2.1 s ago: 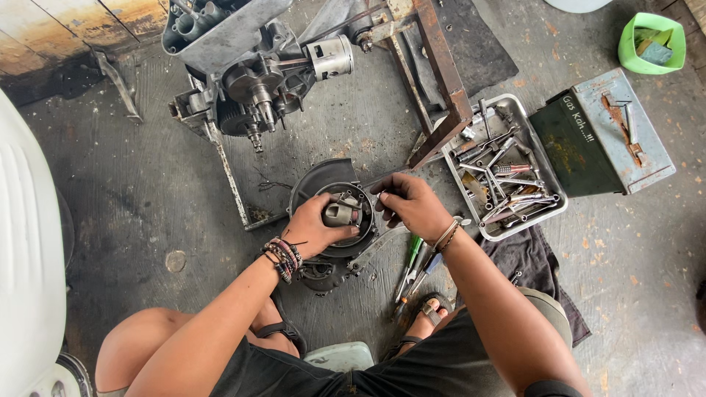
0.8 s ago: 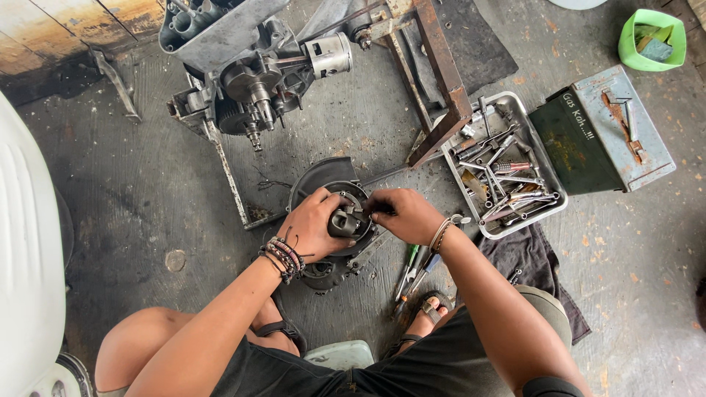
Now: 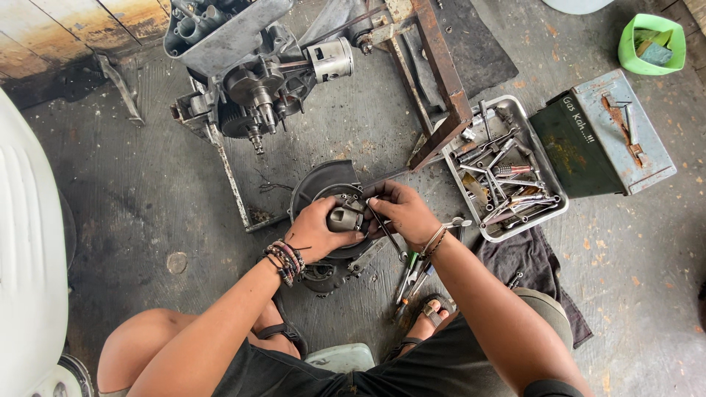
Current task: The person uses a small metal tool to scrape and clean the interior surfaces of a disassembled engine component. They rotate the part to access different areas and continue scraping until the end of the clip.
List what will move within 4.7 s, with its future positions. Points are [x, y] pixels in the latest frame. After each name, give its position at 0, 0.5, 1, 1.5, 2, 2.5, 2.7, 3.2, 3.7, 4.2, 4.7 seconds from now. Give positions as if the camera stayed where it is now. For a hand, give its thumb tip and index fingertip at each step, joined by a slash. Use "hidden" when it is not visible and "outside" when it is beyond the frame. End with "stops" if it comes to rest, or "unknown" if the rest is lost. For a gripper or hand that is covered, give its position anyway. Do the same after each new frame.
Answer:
small steel wrench: [387, 230] [386, 234] [372, 214] [389, 225] [385, 232] [371, 210] [373, 209] [379, 203] [384, 225] [369, 221] [377, 200]
left hand: [368, 234]/[351, 210] [351, 238]/[340, 205] [355, 245]/[348, 211] [362, 229]/[344, 209] [357, 236]/[342, 207] [351, 239]/[344, 207] [357, 244]/[350, 208] [360, 224]/[346, 210] [362, 237]/[344, 209] [349, 241]/[341, 207] [355, 227]/[336, 202]
right hand: [370, 201]/[365, 196] [367, 208]/[361, 203] [375, 211]/[364, 205] [374, 198]/[368, 189] [369, 205]/[361, 199] [373, 213]/[360, 204] [379, 212]/[364, 206] [379, 201]/[367, 195] [369, 203]/[362, 198] [369, 216]/[361, 211] [383, 203]/[369, 195]

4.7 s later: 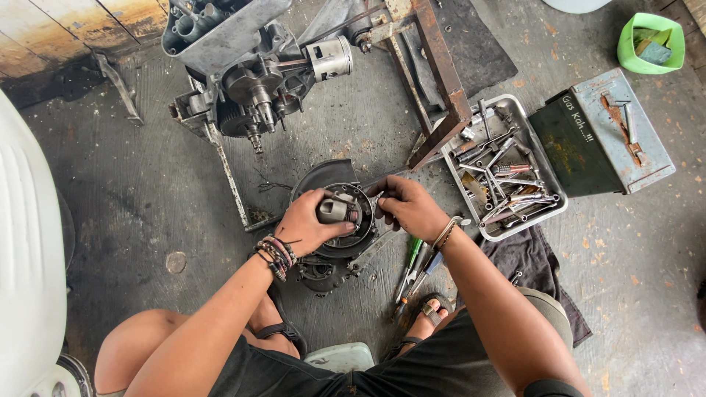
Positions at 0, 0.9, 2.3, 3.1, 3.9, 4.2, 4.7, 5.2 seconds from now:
metal piston and crank assembly: [334, 210] [341, 216] [335, 206] [340, 219] [336, 208] [337, 210] [341, 215] [344, 225]
small steel wrench: [376, 200] [384, 233] [380, 201] [376, 229] [381, 200] [387, 222] [382, 232] [372, 224]
left hand: [355, 226]/[336, 201] [353, 234]/[338, 204] [359, 218]/[344, 203] [348, 236]/[341, 205] [360, 221]/[344, 201] [362, 226]/[348, 203] [357, 230]/[341, 199] [349, 243]/[346, 211]
right hand: [382, 203]/[369, 195] [367, 203]/[362, 197] [379, 194]/[371, 187] [368, 214]/[361, 208] [385, 197]/[376, 191] [372, 198]/[366, 192] [365, 200]/[362, 197] [372, 225]/[366, 222]

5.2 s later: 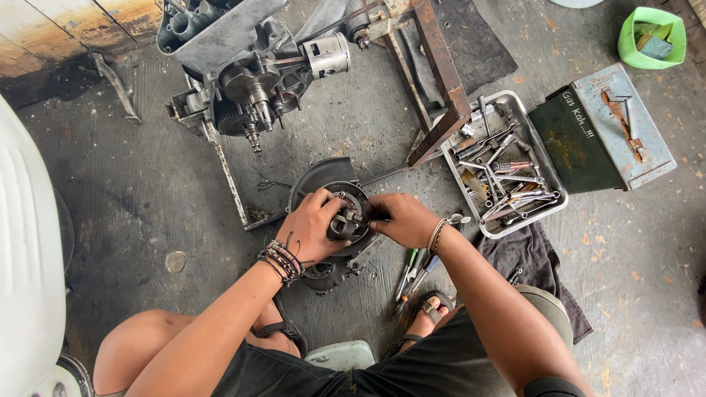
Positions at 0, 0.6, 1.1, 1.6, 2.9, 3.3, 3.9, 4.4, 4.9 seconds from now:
metal piston and crank assembly: [342, 224] [337, 210] [339, 212] [341, 214] [341, 220] [339, 215] [341, 222] [330, 206] [339, 214]
small steel wrench: [370, 223] [377, 197] [388, 222] [385, 227] [372, 208] [381, 231] [372, 221] [380, 193] [376, 209]
left hand: [347, 242]/[344, 209] [362, 223]/[348, 206] [364, 220]/[352, 208] [358, 230]/[340, 201] [349, 238]/[341, 206] [350, 232]/[337, 200] [345, 235]/[340, 206] [355, 218]/[338, 200] [365, 228]/[344, 202]
right hand: [370, 224]/[364, 220] [381, 198]/[371, 189] [375, 192]/[369, 181] [367, 197]/[361, 192] [377, 207]/[366, 202] [369, 203]/[363, 196] [369, 217]/[362, 214] [386, 188]/[372, 183] [370, 195]/[364, 188]

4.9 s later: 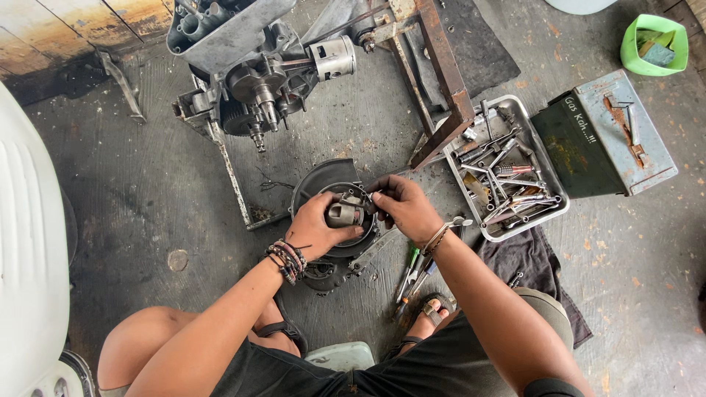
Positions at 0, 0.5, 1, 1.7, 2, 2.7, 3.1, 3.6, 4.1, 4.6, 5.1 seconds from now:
small steel wrench: [379, 210] [380, 236] [377, 209] [387, 226] [391, 220] [373, 218] [380, 205] [387, 229] [380, 228] [390, 195] [380, 199]
left hand: [369, 228]/[348, 202] [351, 231]/[340, 201] [349, 237]/[345, 203] [357, 206]/[348, 203] [368, 225]/[350, 205] [351, 237]/[344, 204] [356, 239]/[349, 204] [352, 231]/[343, 195] [347, 231]/[344, 203] [362, 221]/[345, 204] [367, 227]/[351, 204]
right hand: [374, 196]/[368, 189] [369, 205]/[362, 200] [384, 209]/[370, 204] [376, 195]/[370, 184] [375, 194]/[369, 185] [373, 211]/[365, 206] [387, 208]/[370, 199] [373, 202]/[366, 195] [373, 213]/[364, 208] [395, 196]/[379, 190] [381, 197]/[370, 185]

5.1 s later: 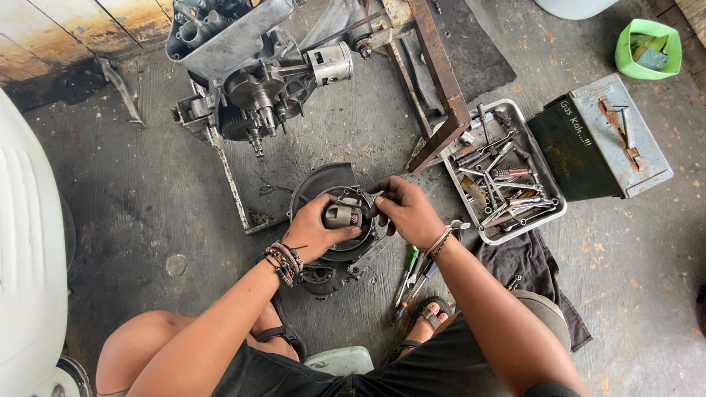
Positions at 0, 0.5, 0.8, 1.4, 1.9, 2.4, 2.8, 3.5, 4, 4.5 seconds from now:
small steel wrench: [377, 203] [385, 234] [387, 240] [374, 225] [372, 213] [383, 238] [373, 225] [389, 234] [371, 225] [381, 202]
left hand: [365, 231]/[348, 208] [357, 237]/[343, 207] [348, 240]/[341, 208] [350, 248]/[348, 214] [353, 239]/[346, 208] [352, 239]/[343, 205] [351, 245]/[347, 213] [354, 239]/[344, 205] [348, 238]/[341, 208] [359, 232]/[344, 207]
right hand: [378, 201]/[367, 189] [369, 205]/[361, 201] [370, 214]/[362, 209] [375, 225]/[369, 225] [379, 208]/[370, 203] [369, 210]/[363, 204] [372, 222]/[367, 221] [372, 208]/[366, 202] [371, 214]/[365, 210] [387, 197]/[377, 191]

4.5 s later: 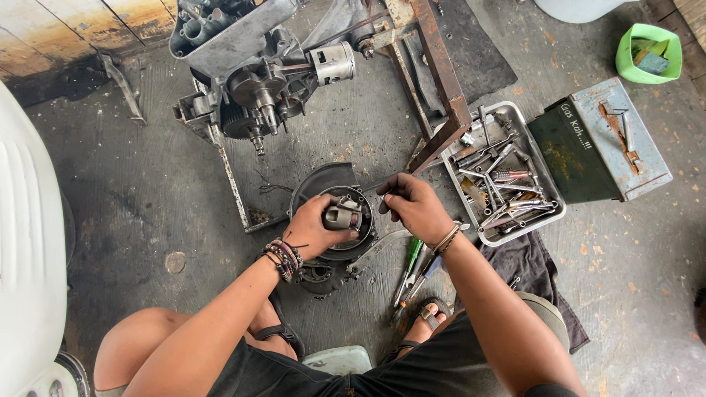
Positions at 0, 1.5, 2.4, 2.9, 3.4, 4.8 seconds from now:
small steel wrench: [382, 202] [372, 223] [389, 233] [373, 225] [384, 194] [373, 221]
left hand: [360, 231]/[345, 206] [346, 239]/[341, 206] [358, 237]/[343, 208] [348, 244]/[343, 213] [352, 214]/[346, 210] [349, 246]/[343, 212]
right hand: [388, 197]/[378, 191] [370, 214]/[363, 208] [369, 204]/[362, 197] [369, 220]/[364, 216] [388, 196]/[377, 187] [371, 215]/[362, 212]

